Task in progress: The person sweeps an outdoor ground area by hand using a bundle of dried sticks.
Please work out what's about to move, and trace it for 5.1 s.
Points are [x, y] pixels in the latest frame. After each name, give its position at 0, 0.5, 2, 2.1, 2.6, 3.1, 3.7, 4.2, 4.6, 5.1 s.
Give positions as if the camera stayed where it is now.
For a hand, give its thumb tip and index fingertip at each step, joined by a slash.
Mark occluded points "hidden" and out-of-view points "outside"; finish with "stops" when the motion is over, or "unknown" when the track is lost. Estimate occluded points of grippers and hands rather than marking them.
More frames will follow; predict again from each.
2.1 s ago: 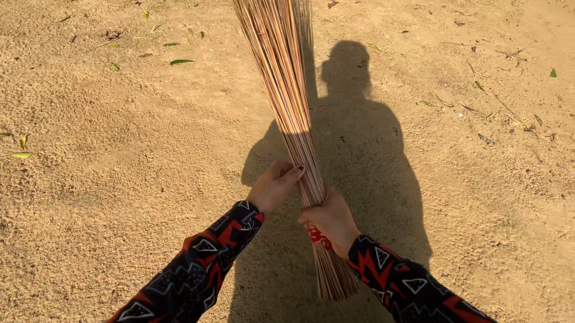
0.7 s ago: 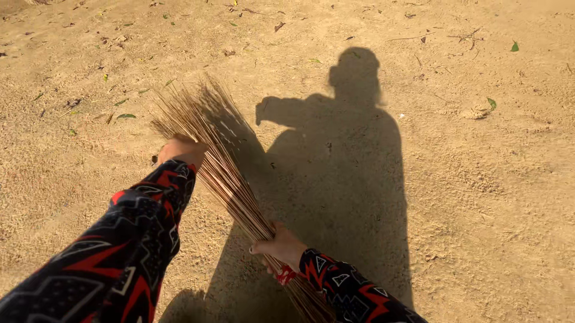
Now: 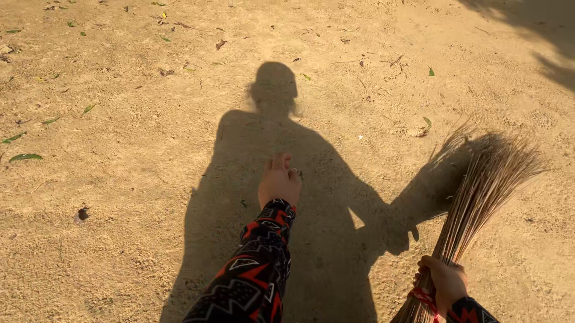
stick broom tied with red cloth: [460, 224] [267, 187] [218, 315] [158, 271] [88, 218] [20, 267] [197, 213] [14, 286] [156, 196] [438, 194]
left hand: [288, 169]/[284, 158] [329, 176]/[316, 160] outside outside outside/[16, 314] outside [129, 284]/[126, 255] [70, 307]/outside [191, 234]/[178, 233] [339, 155]/[326, 152]
right hand: [418, 259]/[427, 265] [340, 271]/[342, 237] [169, 295]/[162, 296] [163, 308]/[156, 310] [139, 319]/[130, 318] outside outside outside [208, 284]/[219, 234] [419, 240]/[437, 234]

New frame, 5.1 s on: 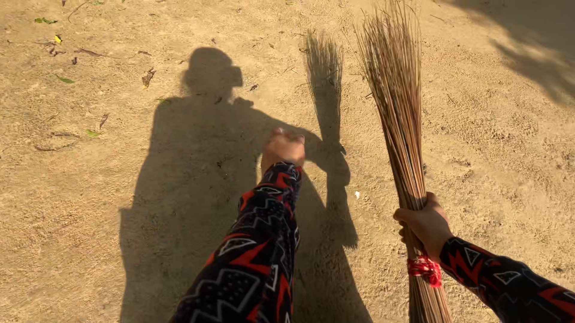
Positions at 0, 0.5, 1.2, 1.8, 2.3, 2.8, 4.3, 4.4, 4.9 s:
stick broom tied with red cloth: [406, 166] [341, 204] [385, 212] [384, 207] [290, 153] [275, 177] [284, 153] [302, 155] [284, 154]
left hand: [300, 141]/[286, 139] [271, 178]/[257, 182] [255, 189]/[243, 194] [189, 222]/[177, 224] [77, 253]/[55, 250] outside [267, 207]/[253, 187] [284, 209]/[271, 189] [270, 208]/[256, 193]
right hand: [393, 216]/[410, 206] [372, 276]/[377, 254] [367, 248]/[376, 247] [345, 231]/[354, 235] [265, 211]/[281, 202] [248, 217]/[271, 210] [411, 109]/[408, 106] [406, 94]/[407, 93] [355, 148]/[353, 152]

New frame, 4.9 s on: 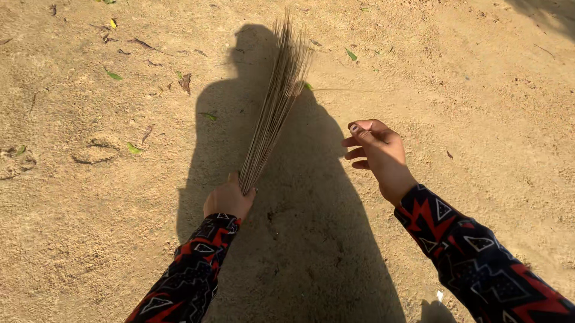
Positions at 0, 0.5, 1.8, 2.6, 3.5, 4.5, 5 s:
stick broom tied with red cloth: [265, 139] [138, 246] outside [96, 227] [423, 180] [386, 151] [222, 158]
left hand: [255, 197]/[237, 183] [100, 322]/[76, 298] outside outside [251, 151]/[238, 142] [305, 154]/[288, 142] [243, 174]/[236, 181]
right hand: [351, 128]/[347, 133] [212, 144]/[206, 144] [165, 232]/[157, 230] [152, 289]/[152, 261] [392, 208]/[403, 209] [362, 179]/[364, 182] [248, 180]/[245, 183]

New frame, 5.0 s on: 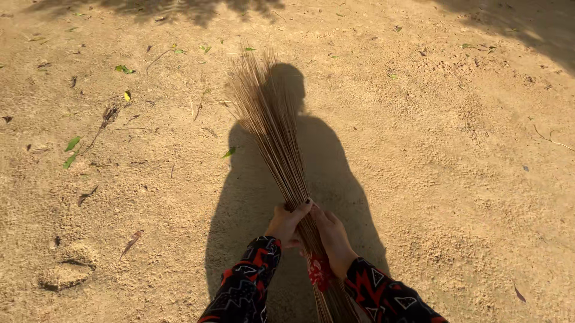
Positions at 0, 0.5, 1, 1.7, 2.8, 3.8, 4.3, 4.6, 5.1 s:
stick broom tied with red cloth: [292, 184] [171, 186] [72, 294] [277, 256] [112, 160] [534, 218] [327, 181] [465, 201] [548, 229]
left hand: [309, 204]/[301, 209] [169, 274]/[149, 259] outside [204, 315]/[197, 277] [119, 192]/[109, 193] [272, 153]/[265, 150] [377, 162]/[370, 146] [428, 175]/[425, 155] [319, 176]/[313, 163]
right hand: [313, 211]/[310, 214] [177, 204]/[168, 213] [176, 229]/[169, 232] [172, 246]/[164, 248] [110, 220]/[125, 194] [469, 262]/[499, 275] [383, 264]/[392, 241] [453, 249]/[475, 233] [506, 262]/[515, 266]

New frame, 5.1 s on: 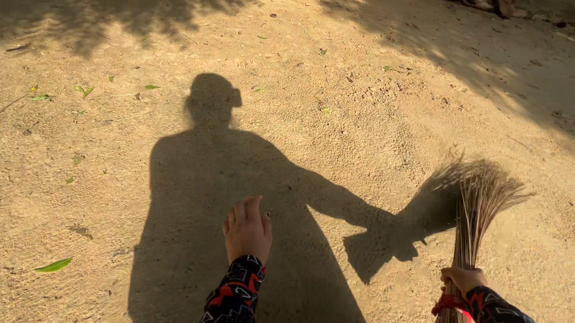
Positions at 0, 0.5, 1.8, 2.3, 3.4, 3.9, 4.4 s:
stick broom tied with red cloth: [468, 238] [230, 198] [158, 225] outside outside [169, 197] [303, 173]
left hand: [266, 213]/[258, 197] [164, 234]/[158, 211] outside/[92, 292] outside outside [159, 247]/[157, 244] [44, 252]/[13, 221]
right hand: [440, 273]/[447, 275] [287, 242]/[282, 207] [183, 226]/[179, 227] [118, 276]/[110, 275] [229, 257]/[219, 249] [154, 276]/[169, 254] [280, 211]/[288, 214]

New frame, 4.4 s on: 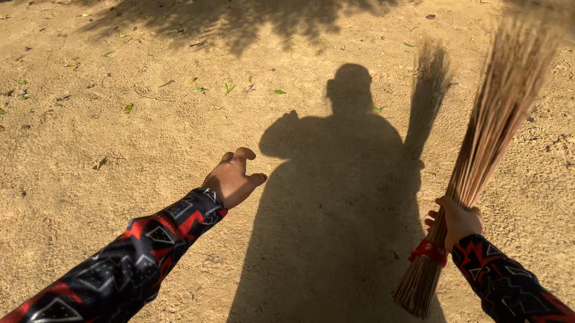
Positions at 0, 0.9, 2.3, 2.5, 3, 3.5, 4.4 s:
stick broom tied with red cloth: [474, 166] [174, 313] [393, 154] [450, 139] [321, 196] [35, 215] outside
left hand: [263, 178]/[249, 156] [183, 160]/[163, 138] [372, 150]/[357, 144] [369, 165]/[354, 163] [248, 216]/[238, 211] [76, 244]/[73, 247] outside
right hand: [436, 201]/[445, 208] [257, 310]/[236, 283] [386, 195]/[395, 186] [438, 167]/[445, 170] [303, 224]/[318, 225] [90, 216]/[95, 233] [133, 228]/[127, 222]

